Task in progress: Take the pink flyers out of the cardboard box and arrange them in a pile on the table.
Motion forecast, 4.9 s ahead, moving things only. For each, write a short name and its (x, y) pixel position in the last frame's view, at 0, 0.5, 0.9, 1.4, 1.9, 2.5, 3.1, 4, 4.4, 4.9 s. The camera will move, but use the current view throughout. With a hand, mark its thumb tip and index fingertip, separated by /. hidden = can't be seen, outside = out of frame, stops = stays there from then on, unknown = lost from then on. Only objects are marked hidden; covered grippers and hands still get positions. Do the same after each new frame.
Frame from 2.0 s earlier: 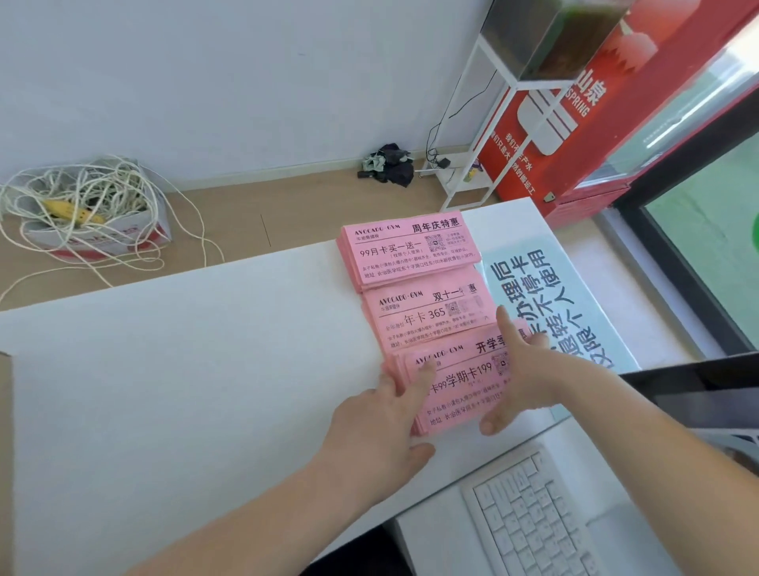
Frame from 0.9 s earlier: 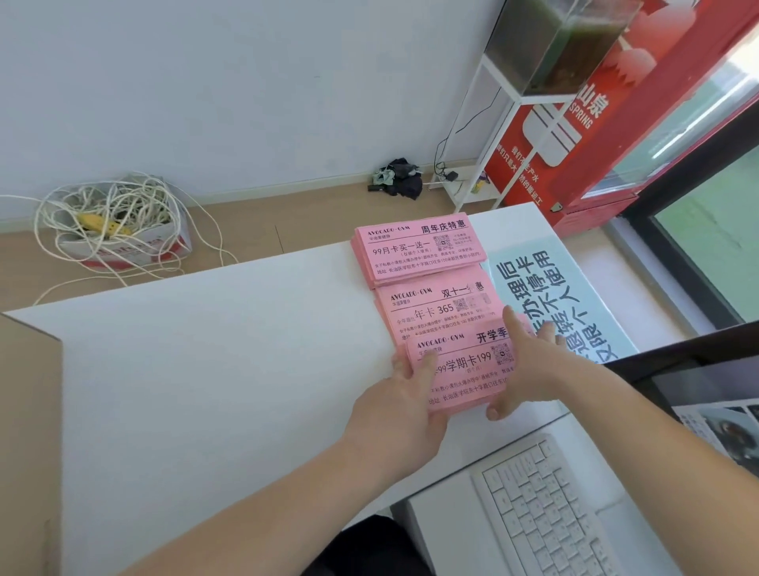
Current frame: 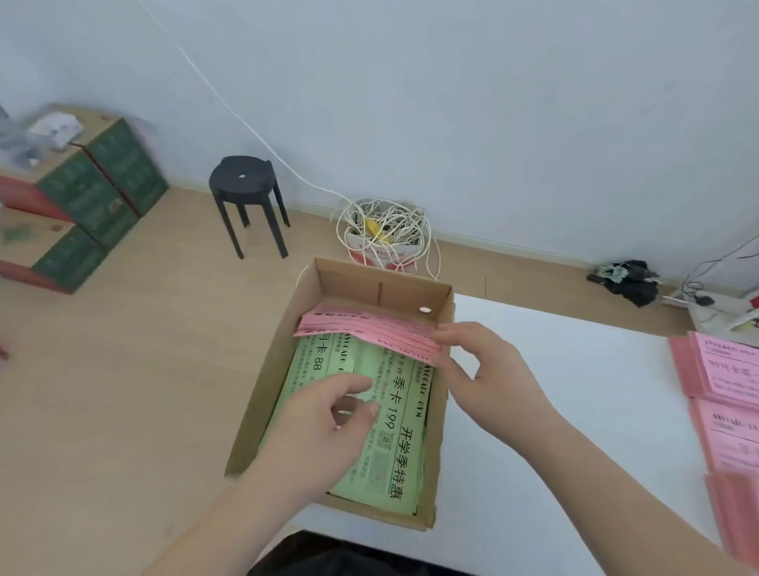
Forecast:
bunch of pink flyers: (370, 329) (376, 326) (375, 317) (373, 298) (375, 277) (564, 318) (584, 456) (573, 457) (567, 465) (568, 458)
left hand: (374, 401)/(378, 382) (346, 324)/(350, 325) (355, 316)/(354, 308) (356, 283)/(347, 286) (341, 270)/(358, 256) (524, 382)/(562, 350) (518, 434)/(542, 425) (518, 440)/(519, 445) (503, 467)/(518, 443) (547, 530)/(594, 544)
right hand: (437, 357)/(427, 341) (383, 330)/(383, 314) (391, 325)/(388, 320) (397, 293)/(396, 297) (392, 262)/(394, 269) (598, 318)/(573, 341) (650, 493)/(651, 469) (643, 469)/(642, 472) (593, 474)/(581, 447) (576, 464)/(595, 495)

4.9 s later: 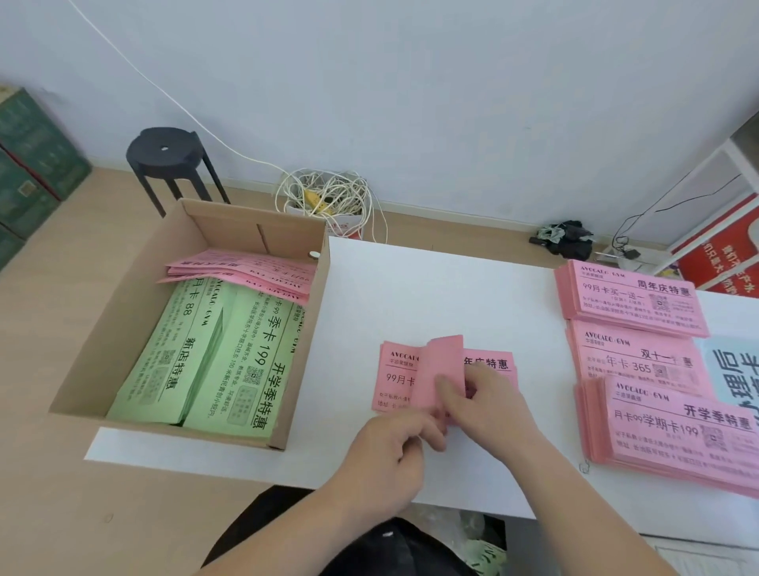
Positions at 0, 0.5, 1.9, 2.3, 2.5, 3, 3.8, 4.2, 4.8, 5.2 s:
bunch of pink flyers: (441, 378) (444, 377) (451, 380) (451, 382) (446, 380) (444, 380) (446, 362) (443, 353) (502, 314) (572, 307)
left hand: (408, 440)/(444, 445) (416, 428)/(452, 385) (416, 376)/(413, 372) (433, 395)/(431, 369) (424, 374)/(389, 332) (390, 364)/(402, 355) (382, 363)/(418, 333) (393, 356)/(423, 322) (451, 252)/(470, 235) (553, 232)/(574, 207)
right hand: (444, 380)/(460, 406) (442, 362)/(456, 398) (453, 397)/(432, 380) (454, 385)/(438, 370) (455, 387)/(437, 371) (504, 392)/(511, 362) (528, 385)/(504, 351) (535, 384)/(521, 339) (613, 300)/(599, 282) (708, 267)/(685, 248)

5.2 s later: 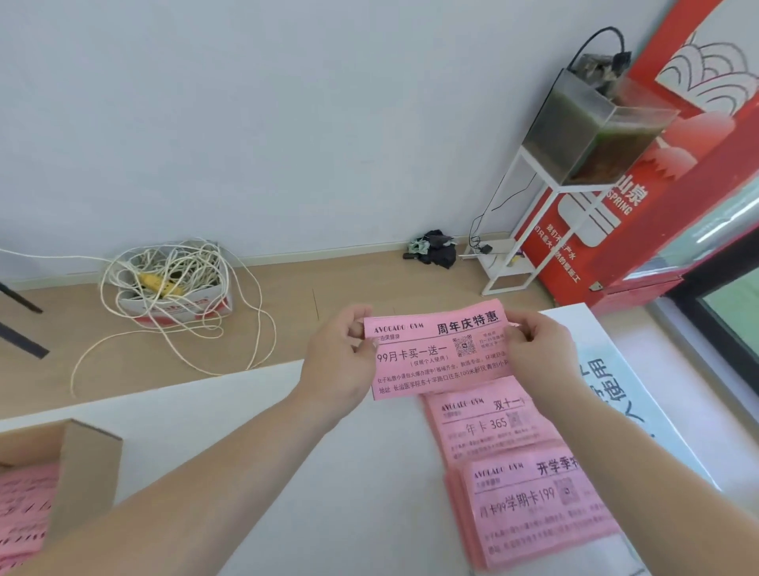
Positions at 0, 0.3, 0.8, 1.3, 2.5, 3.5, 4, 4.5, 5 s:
bunch of pink flyers: (439, 349) (475, 347) (473, 357) (473, 357) (482, 332) stops
bunch of pink flyers: (21, 511) (21, 511) (21, 511) (21, 511) (21, 511) outside outside (254, 507) (312, 567)
left hand: (370, 337)/(379, 312) (425, 325)/(433, 312) (458, 386)/(447, 314) (457, 387)/(452, 315) (148, 541)/(168, 498) outside outside (191, 555)/(208, 544) (289, 571)/(317, 538)
right hand: (516, 329)/(494, 313) (544, 326)/(525, 316) (492, 383)/(507, 315) (501, 381)/(502, 316) (177, 470)/(182, 451) outside outside outside outside/(369, 501)

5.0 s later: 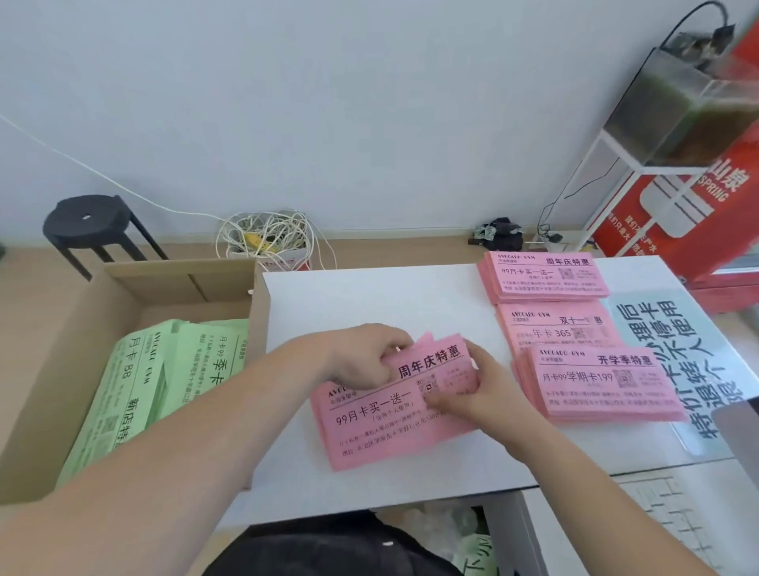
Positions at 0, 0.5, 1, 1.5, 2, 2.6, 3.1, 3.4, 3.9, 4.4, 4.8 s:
bunch of pink flyers: (397, 404) (369, 404) (364, 408) (368, 405) (367, 402) (358, 404) (367, 409) (363, 411) (372, 408) (375, 399) (371, 409)
left hand: (393, 370)/(411, 359) (317, 422)/(306, 385) (370, 475)/(364, 416) (333, 458)/(329, 421) (332, 469)/(337, 426) (330, 436)/(350, 409) (329, 467)/(328, 428) (345, 470)/(342, 414) (337, 472)/(323, 426) (360, 478)/(369, 425) (326, 415)/(331, 400)
right hand: (427, 402)/(450, 347) (400, 415)/(397, 368) (363, 398)/(373, 399) (365, 405)/(379, 396) (360, 414)/(381, 395) (343, 405)/(354, 424) (345, 428)/(359, 361) (334, 429)/(361, 348) (367, 424)/(383, 354) (364, 413)/(388, 355) (350, 481)/(361, 417)

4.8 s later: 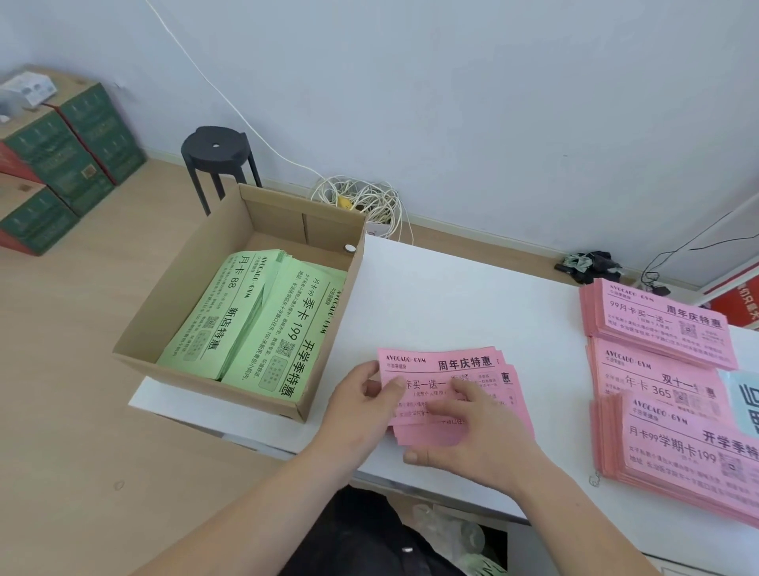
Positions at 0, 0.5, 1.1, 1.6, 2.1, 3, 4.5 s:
bunch of pink flyers: (448, 392) (456, 373) (462, 370) (462, 368) (458, 369) (470, 346) (631, 357)
left hand: (396, 382)/(405, 370) (394, 369)/(414, 355) (405, 364)/(432, 333) (413, 361)/(444, 333) (407, 372)/(441, 336) (429, 323)/(434, 262) (636, 342)/(658, 275)
right hand: (405, 451)/(424, 397) (532, 398)/(530, 366) (537, 386)/(543, 341) (534, 385)/(522, 346) (534, 384)/(518, 346) (545, 356)/(531, 319) (678, 367)/(714, 294)

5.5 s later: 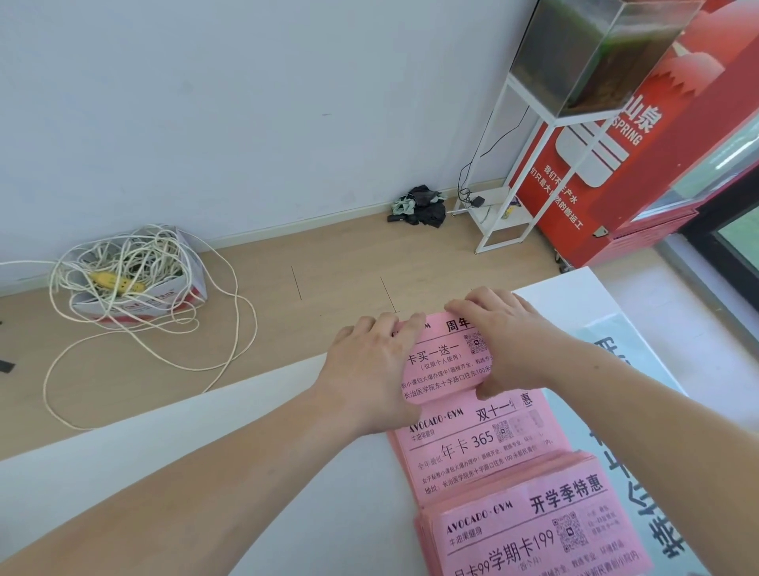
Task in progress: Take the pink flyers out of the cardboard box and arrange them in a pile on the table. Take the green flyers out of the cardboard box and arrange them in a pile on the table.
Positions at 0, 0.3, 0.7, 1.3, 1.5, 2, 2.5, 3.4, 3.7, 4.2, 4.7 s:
bunch of pink flyers: (446, 355) (445, 355) (445, 349) (440, 348) (442, 348) (458, 321) stops
left hand: (422, 402)/(421, 306) (429, 413)/(406, 296) (408, 399)/(397, 336) (412, 404)/(394, 341) (399, 423)/(376, 349) outside outside outside outside unknown
right hand: (470, 396)/(441, 297) (475, 407)/(454, 283) (480, 395)/(483, 295) (482, 395)/(477, 310) (490, 407)/(478, 308) outside/(16, 570) outside outside outside unknown

